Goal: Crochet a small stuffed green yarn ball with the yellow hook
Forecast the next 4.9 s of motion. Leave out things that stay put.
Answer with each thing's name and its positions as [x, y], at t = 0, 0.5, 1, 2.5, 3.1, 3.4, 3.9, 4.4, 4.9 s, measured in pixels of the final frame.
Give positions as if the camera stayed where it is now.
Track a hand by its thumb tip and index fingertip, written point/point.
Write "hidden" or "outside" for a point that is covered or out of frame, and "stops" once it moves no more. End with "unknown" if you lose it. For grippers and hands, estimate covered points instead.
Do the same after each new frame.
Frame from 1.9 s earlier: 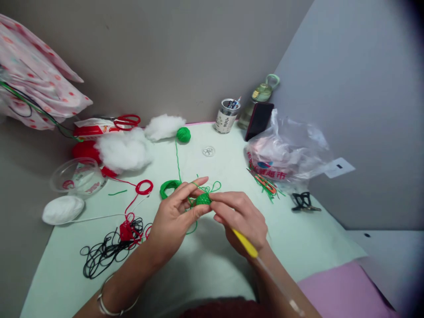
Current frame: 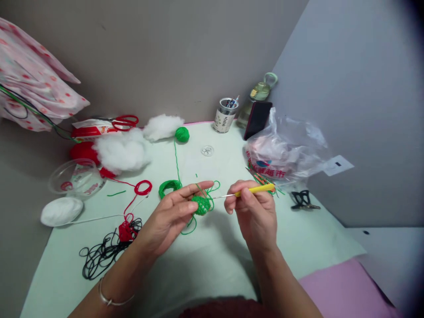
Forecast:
yellow crochet hook: [257, 189] [251, 190] [255, 192] [263, 218] [242, 237] [259, 189] [251, 193] [249, 186] [245, 209]
left hand: [203, 202]/[211, 183] [214, 216]/[210, 183] [212, 216]/[214, 196] [205, 208]/[205, 178] [212, 202]/[216, 184] [202, 196]/[212, 185] [217, 218]/[212, 183] [214, 220]/[217, 188] [213, 219]/[214, 195]
right hand: [240, 189]/[231, 193] [230, 193]/[220, 195] [233, 196]/[222, 200] [230, 208]/[222, 203] [219, 206]/[210, 200] [242, 188]/[233, 191] [228, 195]/[218, 197] [232, 193]/[220, 199] [216, 210]/[206, 211]

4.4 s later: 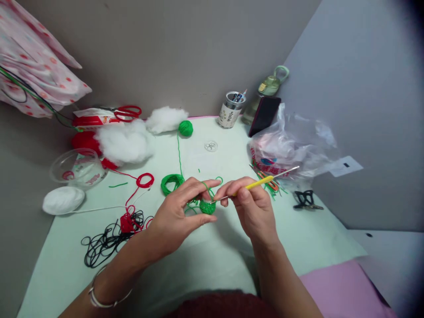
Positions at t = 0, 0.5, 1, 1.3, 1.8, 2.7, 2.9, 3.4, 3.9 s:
yellow crochet hook: [258, 183] [252, 206] [241, 256] [272, 229] [263, 189] [265, 187] [257, 198] [238, 192] [237, 191]
small stuffed green crochet ball: [207, 207] [206, 206] [212, 199] [212, 206] [201, 208] [205, 201] [211, 206] [204, 200] [212, 200]
left hand: [219, 216]/[223, 184] [217, 215]/[219, 190] [213, 197]/[213, 176] [214, 202]/[223, 181] [209, 220]/[213, 179] [207, 203]/[217, 182] [221, 216]/[217, 179] [213, 202]/[214, 180] [209, 196]/[211, 179]
right hand: [239, 190]/[226, 195] [222, 206]/[212, 206] [223, 213]/[211, 210] [231, 211]/[226, 204] [243, 191]/[233, 194] [248, 187]/[237, 190] [233, 194]/[224, 193] [216, 192]/[211, 191] [215, 194]/[215, 191]

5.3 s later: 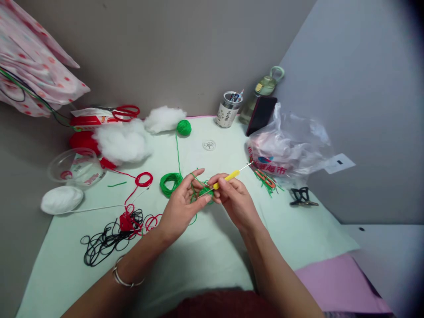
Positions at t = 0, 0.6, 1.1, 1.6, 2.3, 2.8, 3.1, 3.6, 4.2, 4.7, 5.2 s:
yellow crochet hook: [228, 178] [216, 182] [210, 185] [225, 180] [231, 190] [226, 183] [224, 189] [235, 189] [248, 184] [244, 203] [246, 187]
small stuffed green crochet ball: [205, 192] [200, 191] [197, 190] [203, 198] [205, 196] [215, 198] [214, 214] [226, 213] [211, 192] [210, 195] [220, 188]
left hand: [211, 194]/[202, 170] [205, 191]/[202, 173] [198, 193]/[202, 176] [205, 191]/[209, 175] [201, 180]/[210, 173] [191, 191]/[191, 186] [159, 164]/[154, 176] [97, 146]/[151, 178] [211, 203]/[208, 216] [213, 197]/[201, 204] [211, 196]/[208, 180]
right hand: [219, 178]/[210, 184] [214, 177]/[209, 187] [207, 181]/[205, 191] [218, 178]/[208, 186] [212, 196]/[213, 194] [217, 183]/[217, 182] [215, 196]/[215, 195] [228, 194]/[228, 194] [234, 188]/[235, 188] [217, 196]/[212, 193] [228, 182]/[226, 179]

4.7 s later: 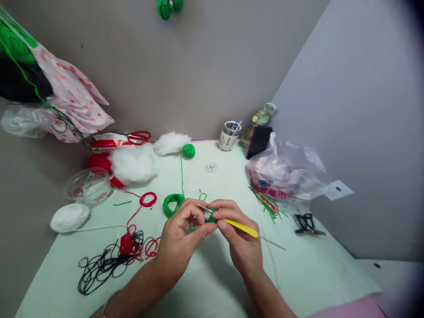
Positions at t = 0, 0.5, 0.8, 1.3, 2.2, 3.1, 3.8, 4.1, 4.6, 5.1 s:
yellow crochet hook: [242, 228] [245, 212] [245, 226] [245, 226] [252, 219] [261, 208] [263, 223] [266, 228] [264, 222] [260, 272]
small stuffed green crochet ball: [211, 218] [221, 212] [214, 217] [213, 218] [215, 223] [214, 225] [211, 225] [212, 224] [212, 224] [215, 223]
left hand: [214, 221]/[202, 228] [213, 220]/[209, 203] [216, 222]/[201, 190] [214, 222]/[202, 190] [219, 232]/[196, 178] [212, 230]/[208, 184] [208, 229]/[209, 186] [208, 226]/[206, 185] [211, 226]/[208, 188] [221, 230]/[204, 190]
right hand: [217, 220]/[213, 217] [228, 207]/[226, 203] [222, 212]/[219, 210] [220, 212]/[217, 211] [230, 216]/[225, 214] [244, 212]/[234, 213] [235, 223]/[225, 222] [233, 224]/[225, 221] [233, 222]/[225, 221] [225, 236]/[222, 227]

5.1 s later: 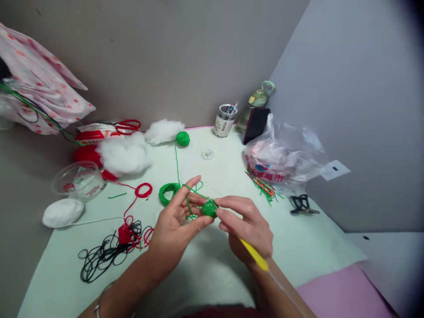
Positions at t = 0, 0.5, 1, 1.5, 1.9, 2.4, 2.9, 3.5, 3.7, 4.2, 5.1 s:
yellow crochet hook: [254, 254] [255, 221] [240, 195] [227, 194] [214, 195] [220, 190] [232, 190] [234, 192] [227, 236] [235, 217] [229, 191]
small stuffed green crochet ball: [209, 209] [206, 212] [207, 209] [201, 220] [198, 213] [201, 213] [200, 210] [196, 204] [196, 200] stops
left hand: [215, 215]/[197, 177] [210, 219]/[193, 169] [208, 217]/[200, 174] [205, 218]/[208, 184] [204, 214]/[206, 186] [205, 209]/[207, 183] [202, 207]/[206, 184] [200, 200]/[201, 181] [198, 195]/[198, 179] stops
right hand: [220, 221]/[214, 213] [223, 211]/[214, 208] [226, 197]/[218, 201] [213, 203]/[208, 211] [204, 196]/[203, 207] [209, 193]/[205, 202] [218, 192]/[212, 200] [219, 193]/[210, 198] [206, 213]/[199, 209] [211, 205]/[202, 203] [218, 188]/[212, 192]

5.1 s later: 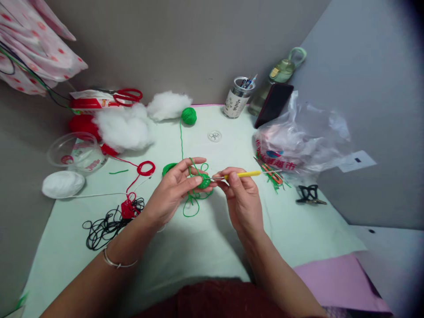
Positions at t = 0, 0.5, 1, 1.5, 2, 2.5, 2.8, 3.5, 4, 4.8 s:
yellow crochet hook: [244, 175] [243, 173] [244, 174] [247, 176] [242, 174] [247, 176] [236, 173] [223, 176] [226, 177] [248, 182]
small stuffed green crochet ball: [203, 181] [203, 180] [204, 182] [204, 182] [203, 183] [204, 183] [206, 184] [202, 187] [203, 201] [214, 192]
left hand: [206, 175]/[205, 162] [206, 176]/[206, 163] [206, 178]/[205, 164] [205, 177]/[204, 164] [207, 179]/[206, 166] [207, 179]/[207, 167] [208, 181]/[208, 168] [207, 184]/[207, 167] [204, 197]/[213, 178] [215, 187]/[215, 167]
right hand: [231, 170]/[223, 174] [229, 170]/[222, 174] [230, 172]/[223, 176] [230, 173]/[224, 176] [229, 172]/[223, 176] [229, 174]/[222, 178] [227, 171]/[220, 176] [214, 174]/[209, 182] [218, 178]/[211, 188] [226, 179]/[220, 181]

